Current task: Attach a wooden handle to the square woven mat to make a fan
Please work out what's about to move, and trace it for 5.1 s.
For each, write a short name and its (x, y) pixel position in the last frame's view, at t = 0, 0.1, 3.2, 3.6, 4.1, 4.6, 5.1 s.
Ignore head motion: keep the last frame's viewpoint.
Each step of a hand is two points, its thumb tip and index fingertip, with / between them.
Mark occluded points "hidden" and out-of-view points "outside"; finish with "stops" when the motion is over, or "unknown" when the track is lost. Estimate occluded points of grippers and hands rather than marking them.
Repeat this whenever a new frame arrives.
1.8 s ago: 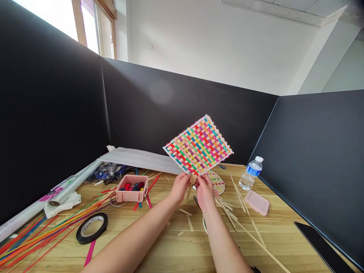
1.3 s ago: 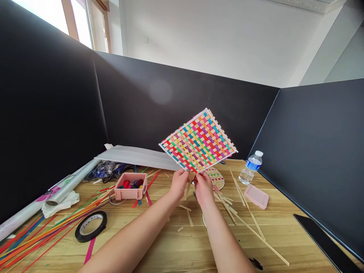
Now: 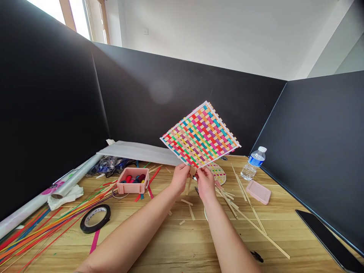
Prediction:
colorful square woven fan with wooden handle: (200, 137) (200, 137) (273, 200) (199, 144) (203, 132) (195, 136) (169, 153)
left hand: (193, 166)/(192, 169) (194, 165)/(193, 167) (183, 169)/(184, 169) (171, 159)/(180, 160) (195, 162)/(194, 162) (191, 160)/(190, 161) (170, 172)/(168, 170)
right hand: (197, 167)/(197, 168) (197, 167)/(198, 168) (202, 168)/(200, 165) (210, 164)/(208, 170) (196, 167)/(194, 163) (197, 167)/(193, 168) (179, 176)/(179, 178)

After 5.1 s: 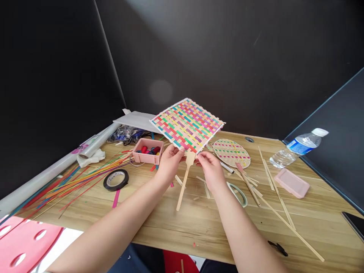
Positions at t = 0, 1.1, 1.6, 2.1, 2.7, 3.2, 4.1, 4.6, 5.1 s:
colorful square woven fan with wooden handle: (188, 125) (213, 106) (200, 104) (203, 103) (203, 103) (196, 102) (199, 99) (197, 101) (193, 111)
left hand: (187, 147)/(185, 145) (198, 163)/(199, 166) (186, 151)/(186, 154) (187, 152)/(184, 150) (185, 159)/(183, 157) (185, 157)/(183, 154) (186, 155)/(185, 153) (186, 155)/(186, 154) (187, 154)/(184, 157)
right hand: (197, 154)/(197, 155) (203, 155)/(204, 147) (202, 155)/(203, 152) (199, 156)/(200, 156) (194, 161)/(195, 158) (195, 159)/(195, 161) (195, 158)/(195, 161) (195, 158)/(197, 160) (197, 157)/(198, 161)

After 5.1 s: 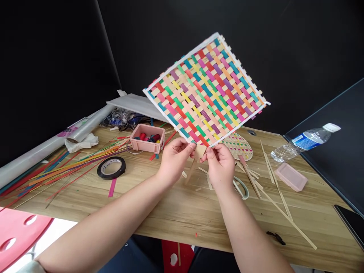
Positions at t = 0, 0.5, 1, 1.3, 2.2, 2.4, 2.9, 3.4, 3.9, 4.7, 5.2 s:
colorful square woven fan with wooden handle: (207, 93) (219, 78) (223, 76) (219, 78) (229, 82) (229, 80) (210, 79) (216, 88) (206, 84) (203, 90) (216, 76)
left hand: (196, 143)/(193, 147) (197, 143)/(193, 146) (197, 144)/(192, 147) (198, 146)/(195, 147) (198, 143)/(193, 148) (199, 144)/(193, 149) (201, 146)/(195, 144) (196, 143)/(195, 139) (195, 140)/(193, 139) (195, 141)/(193, 140) (198, 144)/(196, 143)

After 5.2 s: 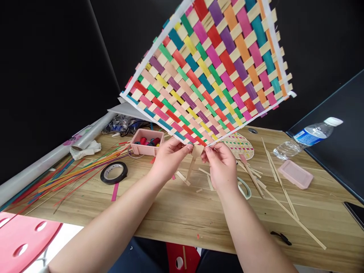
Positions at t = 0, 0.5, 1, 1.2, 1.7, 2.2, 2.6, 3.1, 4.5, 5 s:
colorful square woven fan with wooden handle: (206, 80) (208, 81) (209, 78) (206, 78) (219, 77) (215, 79) (208, 80) (205, 78) (204, 79) (209, 79)
left hand: (194, 145)/(192, 145) (193, 147)/(192, 145) (194, 147)/(192, 147) (194, 146)/(191, 144) (195, 147)/(189, 143) (193, 146)/(189, 142) (191, 146)/(185, 145) (193, 146)/(188, 147) (192, 153)/(184, 155) (190, 152)/(181, 154)
right hand: (206, 148)/(208, 151) (203, 148)/(205, 149) (203, 148)/(204, 149) (204, 147)/(205, 149) (203, 149)/(201, 149) (202, 150)/(201, 149) (201, 149)/(203, 155) (203, 148)/(205, 153) (198, 154)/(205, 157) (198, 155)/(204, 155)

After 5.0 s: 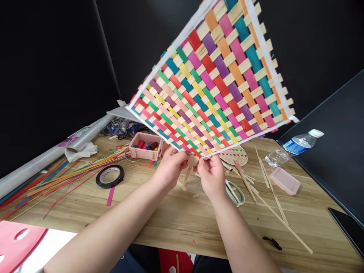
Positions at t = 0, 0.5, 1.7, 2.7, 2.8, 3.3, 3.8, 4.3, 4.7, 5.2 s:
colorful square woven fan with wooden handle: (209, 91) (216, 92) (204, 99) (209, 86) (214, 87) (212, 87) (210, 91) (213, 92) (217, 91) (217, 93)
left hand: (190, 158)/(181, 159) (190, 157)/(181, 158) (193, 151)/(190, 149) (196, 151)/(193, 151) (196, 151)/(193, 150) (193, 150)/(190, 154) (194, 150)/(190, 155) (198, 156)/(194, 154) (196, 152)/(195, 165) (195, 152)/(194, 165)
right hand: (196, 160)/(202, 161) (197, 160)/(201, 157) (209, 155)/(212, 157) (205, 154)/(208, 154) (203, 153)/(206, 154) (203, 151)/(204, 155) (203, 152)/(203, 156) (209, 148)/(209, 151) (212, 148)/(212, 155) (213, 148)/(211, 153)

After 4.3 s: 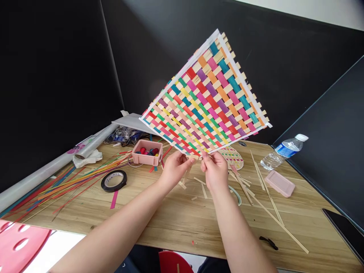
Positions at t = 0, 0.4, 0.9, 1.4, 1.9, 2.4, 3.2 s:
colorful square woven fan with wooden handle: (205, 105) (208, 104) (208, 105) (211, 120) (210, 119) (211, 119) (199, 118)
left hand: (195, 159)/(191, 158) (192, 156)/(192, 167) (191, 156)/(191, 167) (194, 158)/(197, 163) (193, 158)/(196, 167) (194, 159)/(196, 167) (189, 154)/(192, 154)
right hand: (203, 151)/(203, 154) (205, 151)/(206, 157) (206, 151)/(205, 156) (198, 153)/(199, 149) (200, 154)/(200, 150) (200, 154)/(201, 154) (196, 155)/(196, 149)

